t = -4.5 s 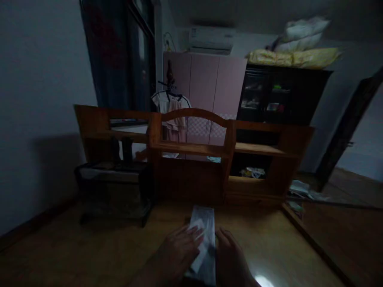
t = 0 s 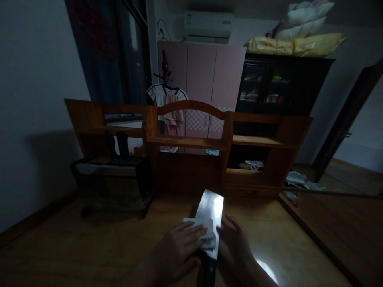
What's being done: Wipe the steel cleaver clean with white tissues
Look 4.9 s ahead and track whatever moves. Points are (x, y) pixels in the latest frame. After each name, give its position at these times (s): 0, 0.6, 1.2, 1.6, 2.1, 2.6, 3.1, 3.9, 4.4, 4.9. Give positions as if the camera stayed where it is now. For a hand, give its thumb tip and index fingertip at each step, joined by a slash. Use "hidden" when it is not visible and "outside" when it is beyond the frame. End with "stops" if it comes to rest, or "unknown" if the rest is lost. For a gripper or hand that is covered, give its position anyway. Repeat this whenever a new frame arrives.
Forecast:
white tissue: (202, 232) (207, 239) (198, 215) (208, 232) (199, 214) (207, 238) (206, 236) (194, 201) (187, 201) (188, 201)
left hand: (202, 268)/(212, 243) (206, 280)/(217, 251) (193, 238)/(202, 220) (207, 280)/(217, 251) (197, 243)/(204, 219) (207, 268)/(218, 237) (204, 268)/(217, 235) (187, 228)/(194, 206) (181, 219)/(185, 200) (178, 222)/(185, 201)

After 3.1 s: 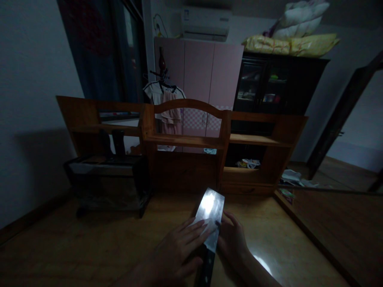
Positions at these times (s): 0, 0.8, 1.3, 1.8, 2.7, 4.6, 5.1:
white tissue: (204, 234) (191, 199) (185, 200) (185, 200) (209, 248) (205, 228) (205, 229)
left hand: (202, 264)/(214, 232) (185, 226)/(192, 205) (178, 217)/(183, 199) (176, 220)/(183, 199) (204, 265)/(218, 242) (207, 275)/(216, 236) (207, 271)/(217, 237)

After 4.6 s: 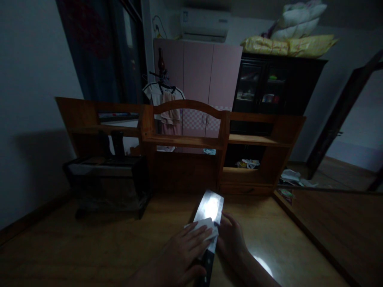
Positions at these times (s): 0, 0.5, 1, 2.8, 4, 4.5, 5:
steel cleaver with black handle: (209, 224) (204, 224) (199, 225) (191, 246) (196, 247) (196, 239) (196, 239)
white tissue: (204, 229) (204, 229) (201, 227) (196, 218) (183, 206) (206, 239) (205, 237)
left hand: (206, 275)/(216, 237) (206, 271)/(217, 237) (202, 260)/(213, 235) (196, 241)/(206, 219) (190, 225)/(192, 203) (204, 283)/(219, 254) (203, 265)/(216, 242)
right hand: (221, 212)/(215, 214) (219, 213)/(212, 213) (215, 220)/(207, 220) (199, 243)/(192, 227) (206, 231)/(200, 236) (212, 215)/(206, 233) (211, 216)/(203, 227)

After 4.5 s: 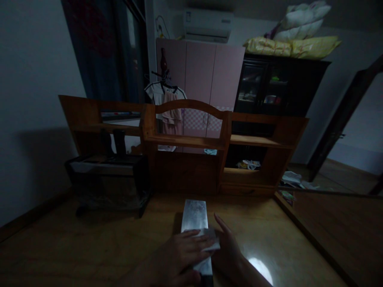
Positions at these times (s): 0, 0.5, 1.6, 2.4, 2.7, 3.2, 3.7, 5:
steel cleaver with black handle: (196, 239) (196, 240) (192, 248) (191, 258) (192, 258) (195, 241) (193, 249) (195, 254)
white tissue: (206, 240) (205, 237) (197, 219) (191, 213) (201, 229) (206, 258) (195, 216) (199, 226)
left hand: (204, 284)/(219, 255) (203, 266)/(216, 242) (196, 239)/(205, 218) (190, 226)/(197, 208) (200, 251)/(211, 228) (204, 270)/(221, 257) (195, 233)/(203, 214) (199, 244)/(209, 223)
right hand: (213, 215)/(206, 233) (211, 216)/(203, 227) (214, 214)/(196, 229) (207, 220)/(190, 233) (212, 217)/(195, 226) (215, 212)/(201, 227) (213, 214)/(194, 228) (213, 214)/(198, 232)

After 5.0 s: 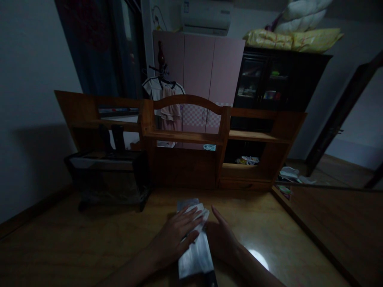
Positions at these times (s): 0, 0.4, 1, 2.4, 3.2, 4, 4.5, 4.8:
steel cleaver with black handle: (194, 243) (197, 233) (191, 239) (198, 224) stops
white tissue: (198, 218) (193, 210) (200, 214) (196, 213) (201, 218) (207, 233) (206, 228) (204, 225)
left hand: (198, 234)/(207, 215) (195, 229)/(199, 208) (199, 234)/(207, 214) (193, 227)/(202, 210) (197, 233)/(207, 216) (204, 256)/(217, 232) (201, 246)/(214, 228) (200, 241)/(213, 227)
right hand: (212, 206)/(197, 223) (216, 205)/(203, 219) (210, 212)/(198, 222) (215, 206)/(203, 208) (214, 207)/(204, 208) (214, 207)/(204, 213) stops

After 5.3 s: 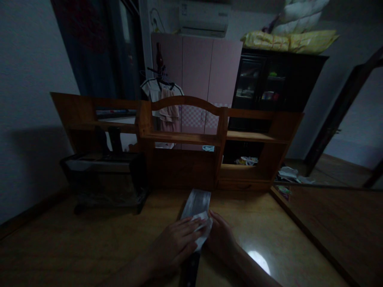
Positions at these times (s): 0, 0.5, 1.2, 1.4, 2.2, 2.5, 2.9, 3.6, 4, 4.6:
white tissue: (203, 228) (199, 226) (195, 221) (195, 221) (195, 221) (193, 218) (201, 227) (198, 224) (205, 235) (191, 213)
left hand: (196, 246)/(210, 231) (195, 238)/(209, 224) (192, 234)/(204, 220) (193, 234)/(205, 220) (193, 233)/(203, 218) (191, 230)/(200, 215) (197, 244)/(210, 227) (193, 243)/(203, 219) (199, 260)/(213, 238) (190, 230)/(196, 209)
right hand: (210, 211)/(201, 216) (209, 212)/(204, 214) (207, 214)/(201, 215) (207, 214)/(202, 216) (206, 215)/(202, 218) (206, 214)/(201, 218) (207, 215)/(201, 217) (207, 214)/(202, 216) (213, 209)/(204, 215) (216, 207)/(209, 205)

